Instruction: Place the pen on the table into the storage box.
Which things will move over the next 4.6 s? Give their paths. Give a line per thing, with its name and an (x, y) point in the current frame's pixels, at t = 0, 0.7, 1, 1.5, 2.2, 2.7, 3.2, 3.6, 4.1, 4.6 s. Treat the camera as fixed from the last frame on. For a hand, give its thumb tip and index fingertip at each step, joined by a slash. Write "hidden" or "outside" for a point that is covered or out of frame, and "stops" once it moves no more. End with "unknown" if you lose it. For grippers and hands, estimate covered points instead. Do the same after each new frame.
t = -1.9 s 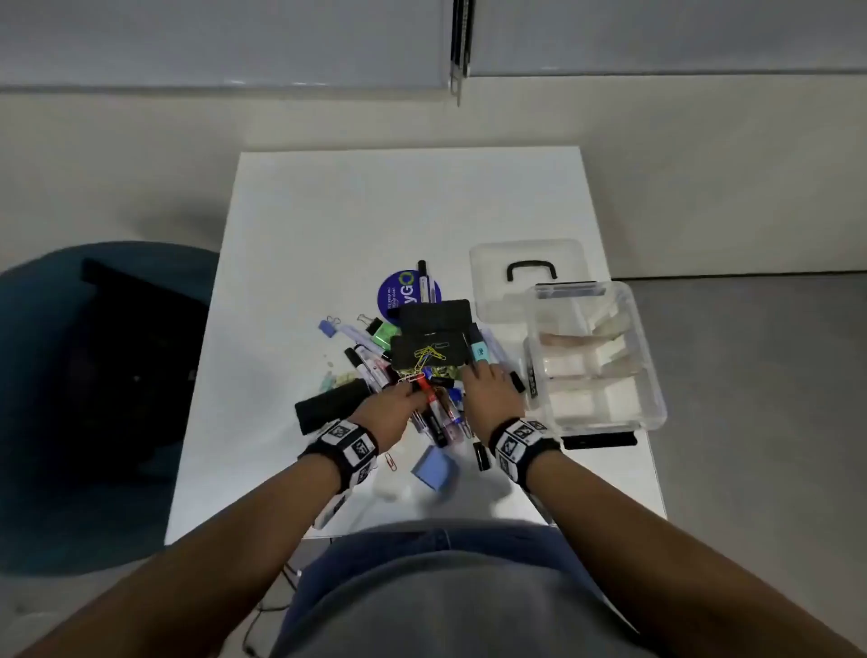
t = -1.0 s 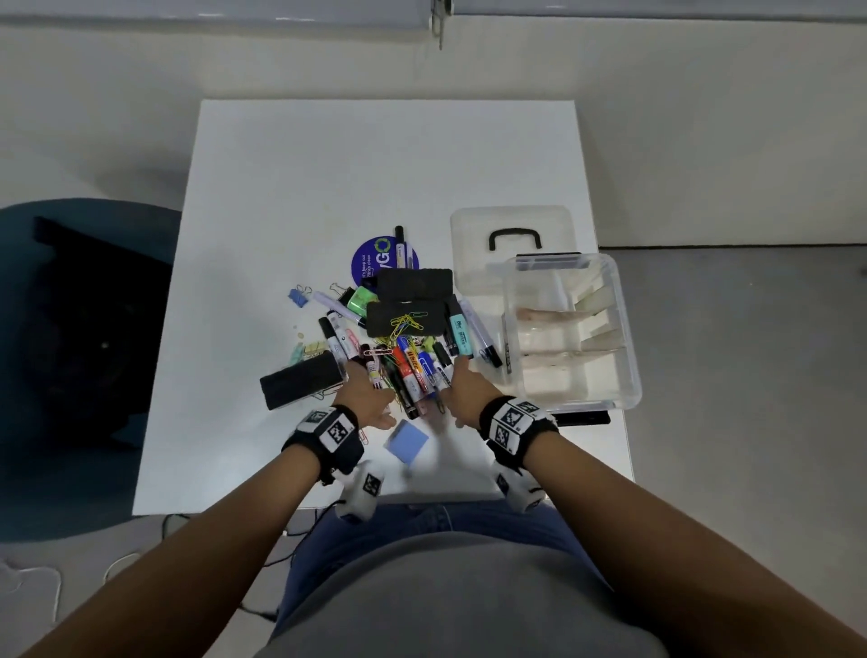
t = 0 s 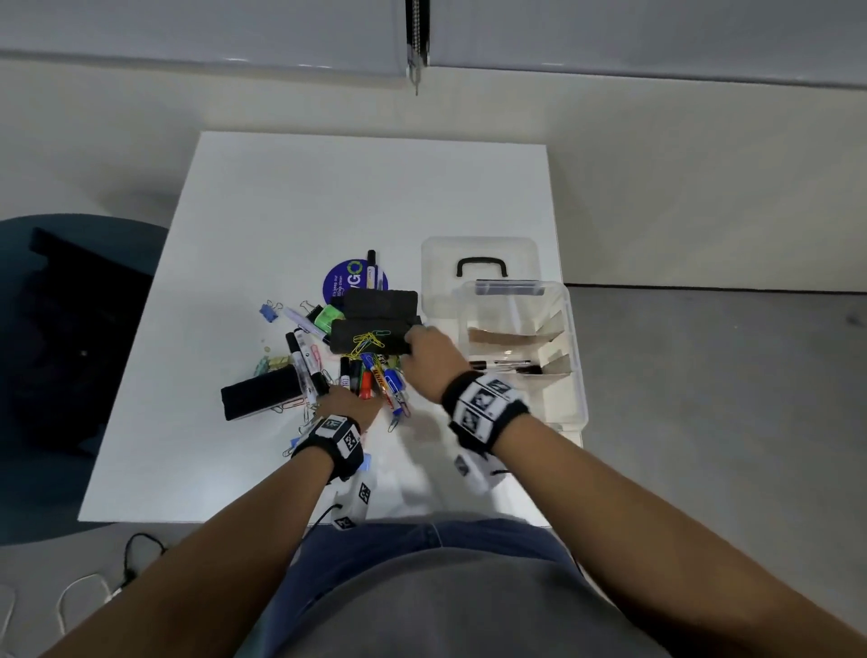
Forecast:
bunch of red and black markers: (359, 381) (368, 331) (495, 342) (509, 364) stops
teal highlighter: hidden hidden hidden (459, 373) (471, 352) hidden hidden hidden hidden hidden
blue-capped marker bunch: (387, 387) (387, 387) (387, 387) (387, 387) (387, 387) (367, 363) (374, 375) (295, 331) (321, 329) (320, 312)
black and blue pens: hidden hidden hidden hidden hidden hidden (418, 355) (391, 344) (386, 351) (498, 307)
yellow eraser with black felt: (368, 336) (368, 336) (368, 336) (368, 336) (368, 336) (368, 336) (368, 336) (368, 336) (393, 333) (390, 337)
left hand: (385, 397)/(341, 400) (369, 350)/(364, 348) (483, 349)/(474, 346) (467, 280)/(469, 283) (435, 316)/(437, 324) (388, 369)/(372, 389) (371, 395)/(356, 387) (298, 349)/(279, 346) (336, 347)/(304, 343) (316, 329)/(305, 329)
right hand: (410, 356)/(410, 344) (418, 366)/(442, 357) (401, 396)/(413, 379) (495, 391)/(478, 374) (489, 339)/(479, 334) (406, 363)/(417, 351) (408, 378)/(416, 380) (389, 369)/(400, 365) (386, 360)/(395, 360) (522, 325)/(510, 315)

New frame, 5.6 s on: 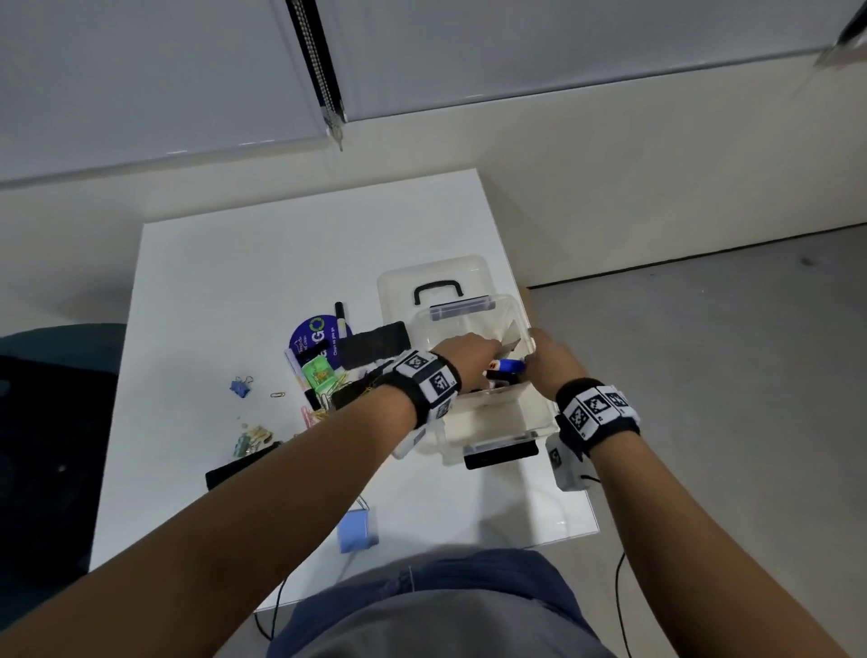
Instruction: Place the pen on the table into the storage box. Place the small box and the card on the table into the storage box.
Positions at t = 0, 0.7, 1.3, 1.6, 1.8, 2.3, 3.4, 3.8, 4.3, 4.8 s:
blue-capped marker bunch: (501, 368) (478, 369) stops
white marker with black cap: (341, 320) (341, 320) (341, 320) (336, 311) (343, 305) (426, 335) (474, 385) stops
slim white pen: (297, 368) (286, 358) (298, 317) (338, 313) (335, 304) (415, 338) hidden hidden hidden hidden
white marker with black cap: hidden hidden hidden (370, 388) (372, 380) (463, 367) hidden hidden hidden hidden
yellow eraser with black felt: (358, 389) (354, 399) (370, 446) (370, 446) (370, 446) (370, 446) (364, 443) (352, 426) (360, 428) (361, 428)
left hand: (488, 376)/(489, 361) (288, 354)/(275, 367) (308, 337)/(298, 334) (349, 332)/(331, 331) (347, 325)/(332, 324) (417, 353)/(413, 345) (327, 455)/(344, 417) (323, 410)/(329, 412) (350, 420)/(339, 436) (343, 419)/(344, 405)
right hand: (532, 364)/(527, 338) (368, 385)/(372, 363) (378, 385)/(387, 380) (379, 401)/(394, 384) (387, 391)/(385, 374) (491, 360)/(472, 355) (369, 460)/(374, 428) (364, 407)/(366, 405) (366, 402)/(365, 410) (371, 407)/(368, 412)

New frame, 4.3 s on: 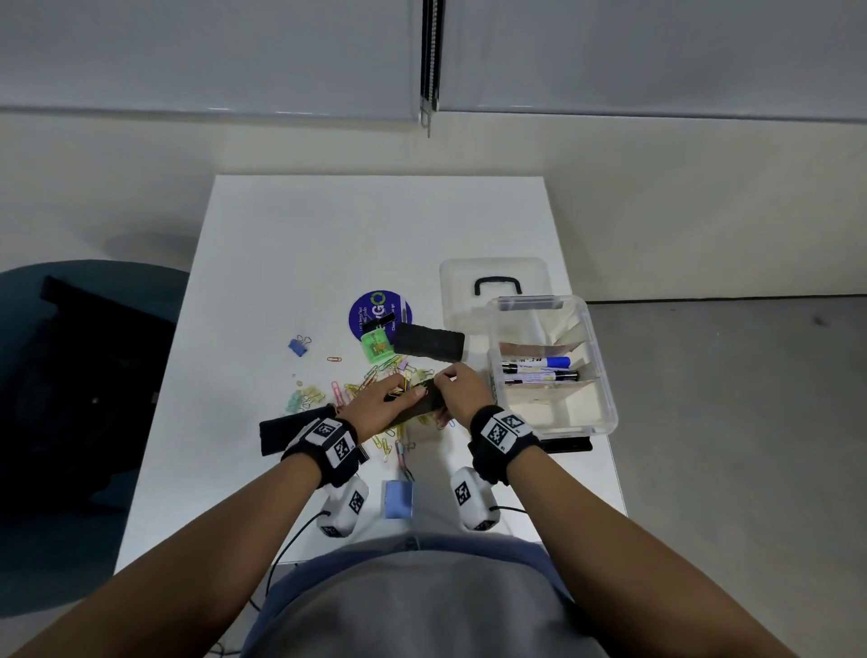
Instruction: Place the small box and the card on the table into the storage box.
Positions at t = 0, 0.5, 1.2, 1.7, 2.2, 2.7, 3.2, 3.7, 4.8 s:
yellow eraser with black felt: (417, 402) (420, 402) (550, 378) (529, 421) (525, 418) (543, 416) (543, 416) hidden hidden
blue eraser with black felt: (428, 342) (428, 342) (428, 342) (428, 342) (446, 342) (464, 314) (540, 375) (542, 424) (518, 432)
left hand: (422, 389)/(406, 403) (417, 387)/(412, 376) (505, 385)/(496, 354) (510, 373)/(501, 325) (439, 346)/(446, 315) (461, 331)/(447, 312) (516, 328)/(498, 354) (500, 377)/(490, 378) (473, 377)/(462, 384)
right hand: (438, 376)/(436, 382) (441, 381)/(437, 385) (568, 375)/(567, 365) (545, 397)/(536, 396) (545, 408)/(538, 410) (541, 402)/(537, 414) (549, 373)/(543, 360) (569, 414)/(549, 404) (510, 413)/(506, 404)

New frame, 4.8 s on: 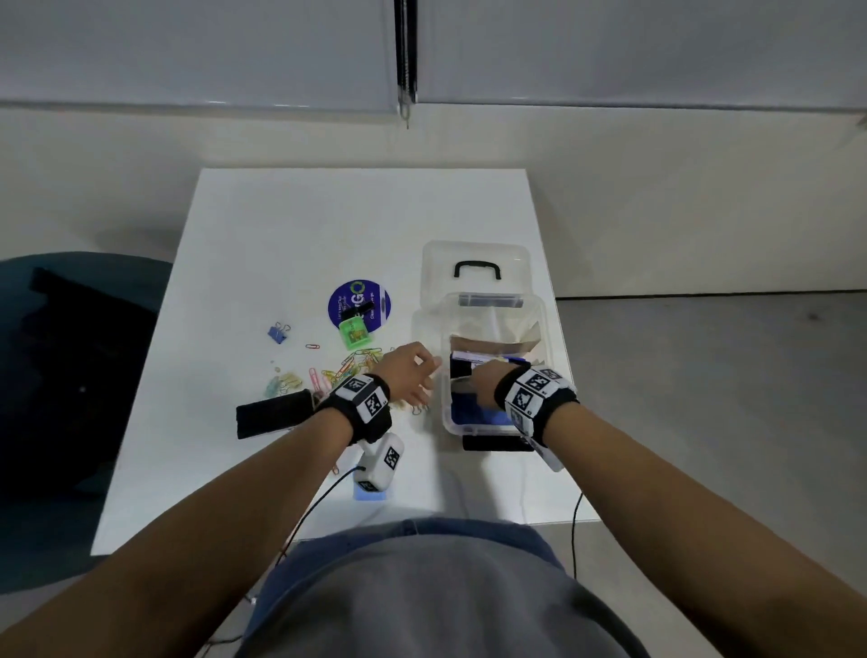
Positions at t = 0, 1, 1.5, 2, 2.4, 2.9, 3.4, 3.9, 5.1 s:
purple-orange eraser with black felt: (274, 414) (351, 389) (473, 372) (474, 409) (457, 408) (488, 402) stops
small green box: (354, 332) (354, 332) (354, 332) (354, 332) (354, 332) (364, 343) (392, 339) (461, 383) (463, 407)
small blue box: (368, 491) (368, 491) (368, 491) (368, 491) (368, 491) (364, 490) (407, 408) (511, 393) (493, 410)
left hand: (441, 360)/(432, 367) (349, 384)/(348, 381) (444, 350)/(435, 359) (454, 352)/(440, 355) (372, 357)/(373, 351) (351, 353)/(361, 326) (391, 359)/(391, 317) (455, 397)/(464, 357) (316, 405)/(315, 385)
right hand: (479, 396)/(477, 388) (367, 393)/(360, 373) (496, 364)/(493, 358) (489, 394)/(485, 387) (473, 393)/(470, 392) (381, 496)/(348, 462) (407, 406)/(394, 402) (512, 395)/(515, 386) (404, 398)/(396, 377)

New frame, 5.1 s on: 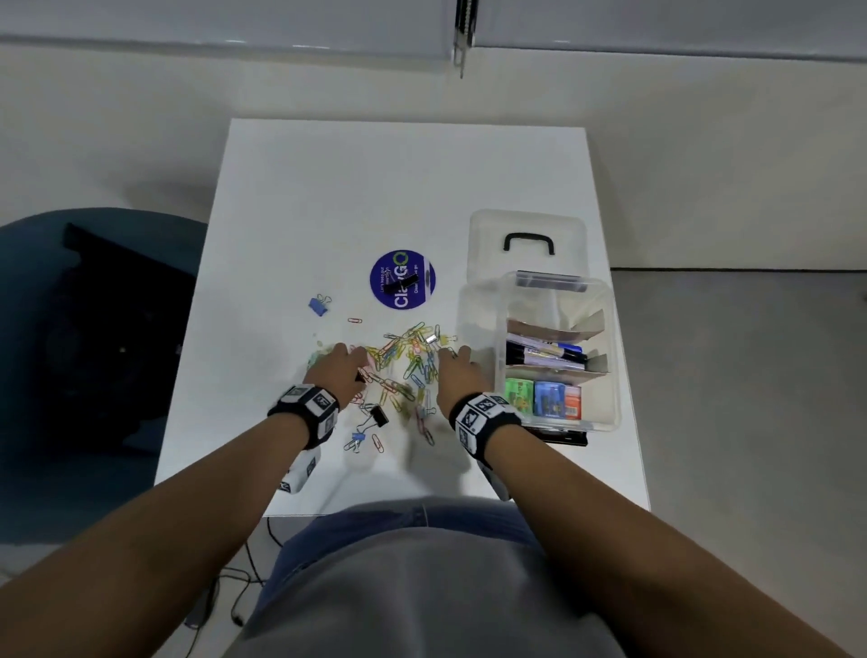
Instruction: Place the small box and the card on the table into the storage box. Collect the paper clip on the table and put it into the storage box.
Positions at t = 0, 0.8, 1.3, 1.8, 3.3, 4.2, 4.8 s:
black binder clip: (360, 376) (364, 354) hidden hidden hidden hidden hidden
left hand: (363, 383)/(360, 362) (376, 362)/(380, 356) (377, 417)/(381, 402) (380, 413)/(388, 397) (404, 283)/(418, 263) (381, 298)/(393, 282) (335, 348)/(328, 341)
right hand: (455, 382)/(446, 359) (420, 391)/(430, 391) (421, 388)/(425, 393) (430, 352)/(431, 361) (467, 298)/(460, 285) (455, 342)/(455, 326) (431, 334)/(437, 326)

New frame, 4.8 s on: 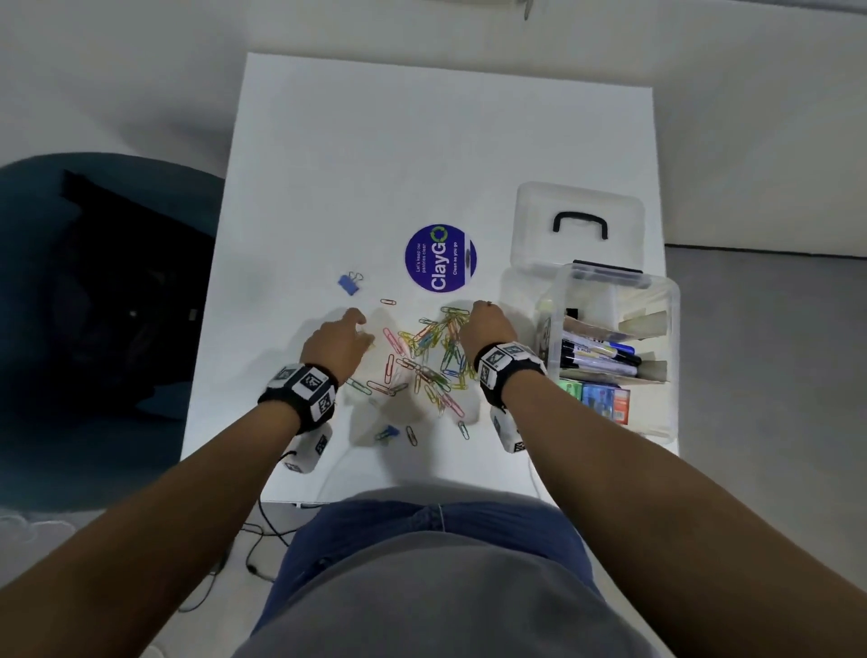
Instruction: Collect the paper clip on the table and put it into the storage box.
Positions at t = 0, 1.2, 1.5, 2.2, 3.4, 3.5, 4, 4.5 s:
mint green binder clip: (345, 344) (345, 344) (345, 344) (345, 344) (354, 356) (372, 352) (467, 329) (574, 303)
left hand: (369, 334)/(360, 325) (595, 302)/(596, 271) (562, 295)/(583, 259) (333, 301)/(359, 276) (364, 368)/(358, 355) (383, 355)/(375, 345) (593, 296)/(589, 284) (614, 223)/(612, 228)
right hand: (472, 324)/(478, 314) (634, 309)/(607, 295) (627, 298)/(603, 287) (410, 382)/(385, 352) (425, 339)/(423, 327) (443, 329)/(436, 319) (615, 306)/(601, 277) (674, 327)/(679, 274)

